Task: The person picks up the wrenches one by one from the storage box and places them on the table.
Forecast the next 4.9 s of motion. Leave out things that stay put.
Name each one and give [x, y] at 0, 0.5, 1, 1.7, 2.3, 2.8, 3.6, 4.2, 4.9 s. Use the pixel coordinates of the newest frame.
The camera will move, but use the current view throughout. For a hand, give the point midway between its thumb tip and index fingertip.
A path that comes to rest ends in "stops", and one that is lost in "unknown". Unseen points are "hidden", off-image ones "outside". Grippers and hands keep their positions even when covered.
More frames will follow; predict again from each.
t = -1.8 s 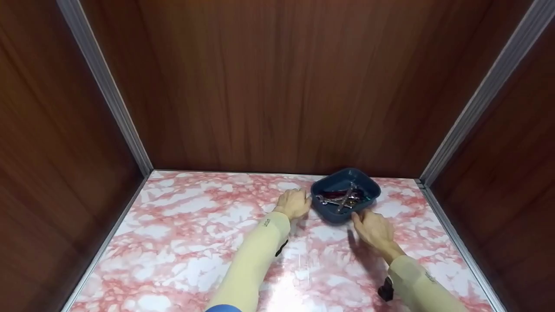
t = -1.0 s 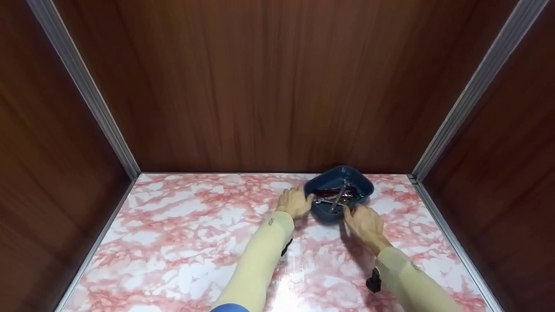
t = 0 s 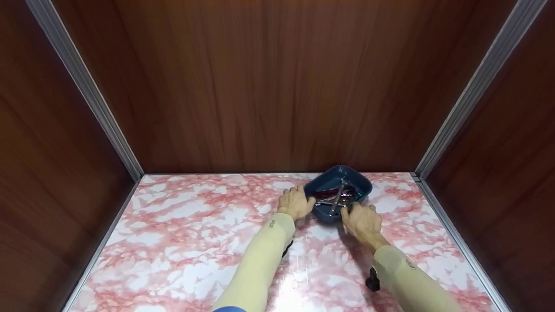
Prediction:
dark blue storage box: [337, 193] [333, 194] [327, 196] [318, 201] [314, 204] [311, 206] [301, 215] [294, 225] [291, 231]
left hand: [310, 192] [306, 196] [302, 198] [291, 198] [290, 200] [287, 204] [279, 218] [272, 232] [269, 241]
right hand: [353, 207] [350, 209] [346, 210] [341, 212] [340, 213] [338, 213] [332, 220] [324, 227] [323, 235]

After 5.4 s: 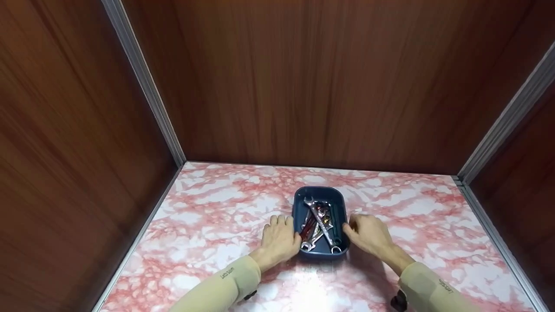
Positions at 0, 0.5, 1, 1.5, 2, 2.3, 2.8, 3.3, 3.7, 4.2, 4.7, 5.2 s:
long silver combination wrench: [322, 225] [322, 225] [322, 225] [322, 225] [321, 224] [321, 225] [319, 225] [318, 224] [321, 222] [326, 216] [334, 212] [344, 210]
right hand: [352, 224] [342, 208] [328, 210] [324, 212] [325, 217] [326, 218] [325, 217] [324, 217] [323, 214] [327, 209] [335, 204] [346, 201]

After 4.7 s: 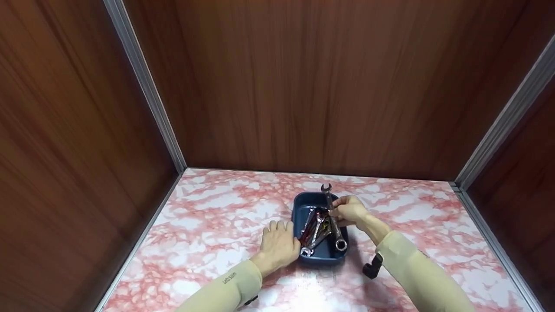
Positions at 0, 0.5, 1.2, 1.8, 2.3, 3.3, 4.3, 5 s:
long silver combination wrench: [333, 217] [343, 215] [354, 220] [360, 230] [360, 237] [368, 242] stops
right hand: [334, 209] [344, 206] [356, 211] [363, 221] [363, 229] [371, 233] stops

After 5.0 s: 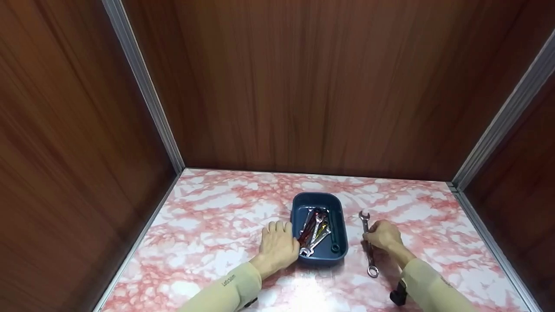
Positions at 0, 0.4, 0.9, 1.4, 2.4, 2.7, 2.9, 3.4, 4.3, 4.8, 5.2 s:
right hand: [372, 233] [373, 230] [365, 220] [359, 212] [334, 210] [327, 213] [324, 214] [318, 220] [325, 229] [323, 231] [322, 232]

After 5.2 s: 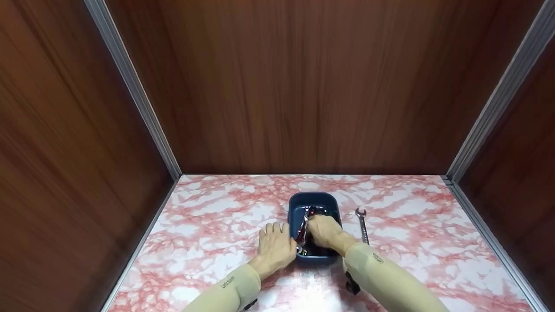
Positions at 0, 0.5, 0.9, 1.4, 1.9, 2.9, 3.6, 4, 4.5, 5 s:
silver open-end wrench: [312, 239] [314, 234] [316, 227] [318, 212] [325, 203] [348, 205] [366, 211] [372, 217] [381, 225] [386, 235]
right hand: [319, 231] [318, 235] [319, 227] [322, 207] [329, 199] [349, 199] [365, 203] [372, 209] [380, 218] [389, 226]

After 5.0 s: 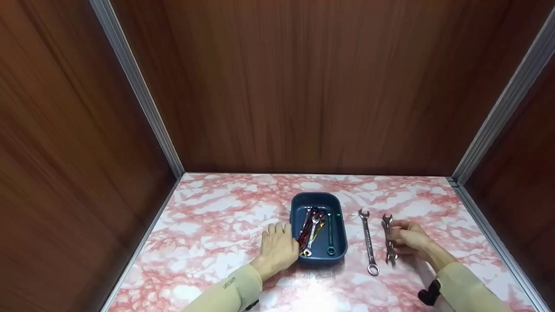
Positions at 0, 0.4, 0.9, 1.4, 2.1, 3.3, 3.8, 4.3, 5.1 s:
right hand: [393, 228] [393, 232] [393, 234] [394, 236] [371, 211] [319, 208] [314, 215] [311, 218] unknown

